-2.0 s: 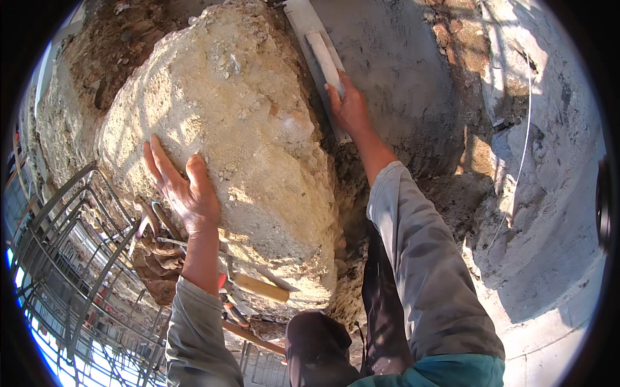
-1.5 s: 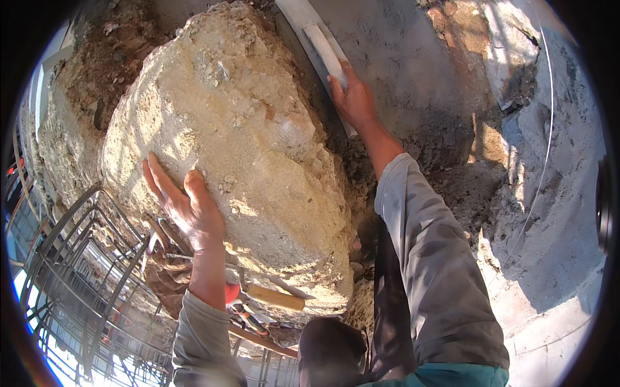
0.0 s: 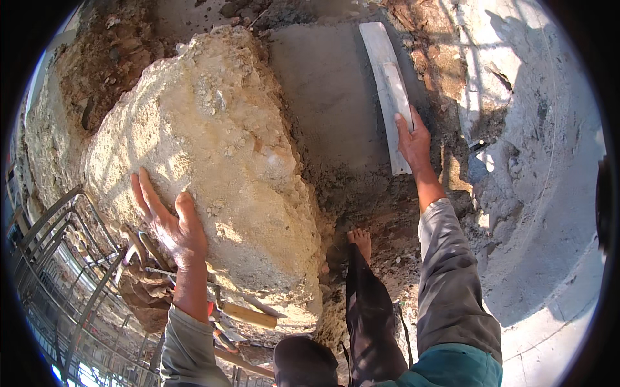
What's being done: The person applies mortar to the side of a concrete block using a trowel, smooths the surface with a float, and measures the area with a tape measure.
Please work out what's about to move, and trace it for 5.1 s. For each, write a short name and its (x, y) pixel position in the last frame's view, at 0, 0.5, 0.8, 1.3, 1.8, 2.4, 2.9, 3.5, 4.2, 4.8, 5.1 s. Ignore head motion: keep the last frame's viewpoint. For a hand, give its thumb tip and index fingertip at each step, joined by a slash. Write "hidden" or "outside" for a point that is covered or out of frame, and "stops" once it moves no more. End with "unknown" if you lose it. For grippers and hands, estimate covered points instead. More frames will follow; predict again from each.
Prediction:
long white hand float: (389, 95) (403, 78) (395, 69) (390, 62) (373, 87) (376, 141) (350, 122) (317, 127) (348, 137) (351, 122) (391, 155)
left hand: (182, 188)/(141, 169) (172, 195)/(138, 170) (174, 194)/(140, 171) (175, 192)/(140, 168) (178, 188)/(139, 167) (175, 189)/(139, 167) (172, 186)/(139, 165) stops
right hand: (401, 110)/(408, 100) (410, 93)/(419, 90) (404, 79)/(415, 77) (394, 76)/(406, 73) (383, 107)/(395, 100) (392, 170)/(399, 157) (366, 150)/(374, 136) (324, 148)/(337, 146) (359, 163)/(371, 164) (357, 144)/(369, 140) (386, 173)/(395, 168)

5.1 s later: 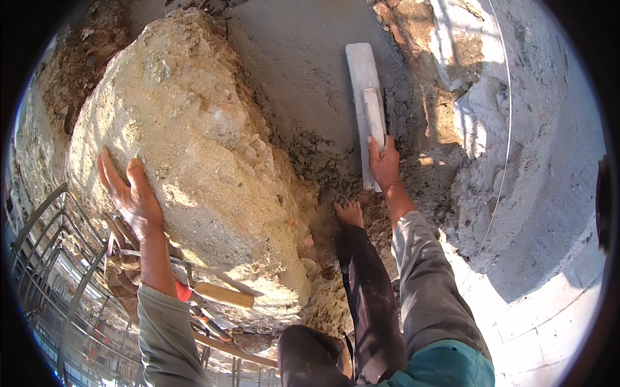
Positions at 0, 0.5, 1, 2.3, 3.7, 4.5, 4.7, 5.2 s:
long white hand float: (369, 114) (385, 99) (388, 92) (311, 63) (286, 100) (327, 90) (353, 91) (401, 143)
right hand: (365, 133)/(376, 129) (397, 118)/(405, 118) (396, 114)/(403, 113) (316, 72)/(329, 66) (297, 125)/(308, 117) (329, 112)/(341, 106) (355, 113)/(365, 109) (399, 171)/(404, 170)

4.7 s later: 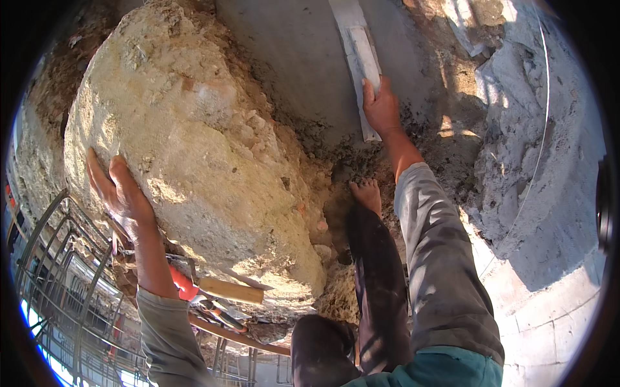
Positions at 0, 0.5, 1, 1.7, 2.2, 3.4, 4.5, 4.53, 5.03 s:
long white hand float: (360, 60) (417, 114) (334, 160) (270, 258) (255, 266) stops
left hand: (113, 155)/(89, 148) (117, 150)/(92, 144) (128, 159)/(94, 165) (284, 329)/(278, 321) (295, 353)/(294, 348) outside unknown
right hand: (365, 82)/(375, 78) (417, 146)/(422, 145) (369, 242)/(376, 218) (303, 313)/(304, 295) (306, 305)/(305, 285) outside unknown

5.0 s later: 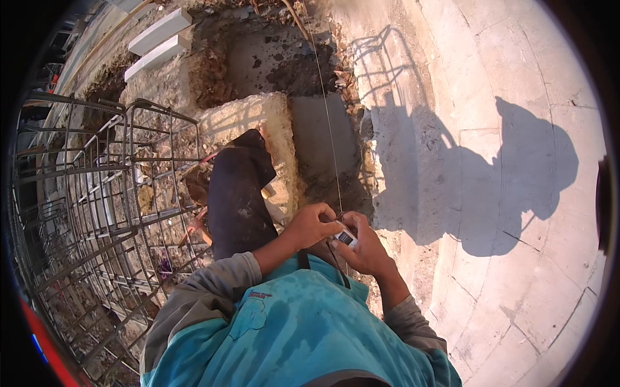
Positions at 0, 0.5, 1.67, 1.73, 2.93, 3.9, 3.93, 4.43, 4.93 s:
white tape measure: (345, 237) (446, 282) (322, 55) (326, 57) (339, 58) (391, 82) (404, 94) (405, 235) (289, 233)
left hand: (339, 226)/(334, 221) (270, 145)/(270, 142) (332, 121)/(327, 112) (331, 119)/(326, 110) (328, 113)/(322, 106) (321, 130)/(318, 122) (314, 130)/(311, 121) (230, 281)/(226, 276) (271, 320)/(268, 317)
right hand: (337, 244)/(346, 217) (448, 283)/(448, 259) (339, 55)/(350, 52) (341, 58)/(351, 55) (356, 60)/(359, 56) (416, 83)/(421, 72) (427, 95)/(432, 79) (412, 231)/(418, 209) (285, 229)/(286, 221)

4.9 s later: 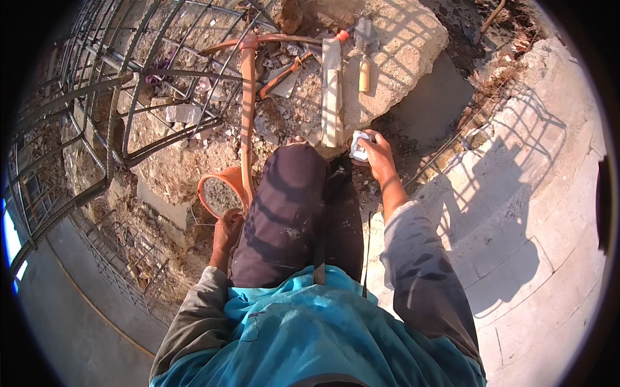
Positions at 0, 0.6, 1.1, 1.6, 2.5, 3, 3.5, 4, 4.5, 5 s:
white tape measure: (361, 146) (306, 77) stops
orange bucket: (223, 192) (223, 192) (222, 187) (229, 269) (383, 284) (403, 270) (399, 246) (210, 167) (177, 180) (178, 151)
left hand: (243, 216)/(240, 208) (209, 210)/(207, 210) (188, 196)/(193, 199) (169, 284)/(169, 274) (386, 284)/(386, 277) (395, 247)/(390, 244) (391, 256)/(388, 256) (203, 209)/(200, 210) (158, 193)/(157, 196) (203, 178)/(202, 174)
right hand: (363, 139)/(366, 131) (350, 165)/(356, 160) (350, 269)/(353, 265) (366, 256)/(365, 249) (379, 275)/(378, 264) (416, 306)/(416, 299) (383, 277)/(388, 266) (331, 261)/(333, 257) (342, 249)/(342, 247) (352, 187)/(356, 189)

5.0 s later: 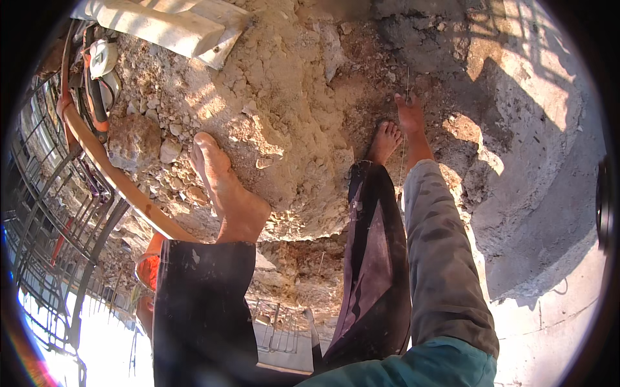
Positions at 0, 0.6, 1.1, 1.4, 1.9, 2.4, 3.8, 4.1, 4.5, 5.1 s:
long white hand float: (165, 24) (165, 24) (165, 24) (115, 37) (110, 80) stops
wooden-handled trowel: hidden hidden hidden hidden hidden (378, 121) (406, 11) (435, 9) (430, 7) (374, 10)
orange bucket: (150, 266) (167, 282) (164, 274) (164, 274) (164, 274) (164, 274) hidden hidden hidden hidden
left hand: (188, 274)/(184, 270) (175, 297)/(162, 290) (165, 267)/(155, 255) (120, 192)/(103, 172) (106, 175)/(94, 148) unknown
right hand: (394, 95)/(404, 93) (500, 200)/(497, 192) (293, 112)/(289, 57) (130, 94)/(134, 62) (124, 1)/outside (348, 179)/(369, 157) (356, 23)/(372, 29) (385, 19)/(403, 19) (425, 23)/(433, 27) (366, 18)/(364, 32)

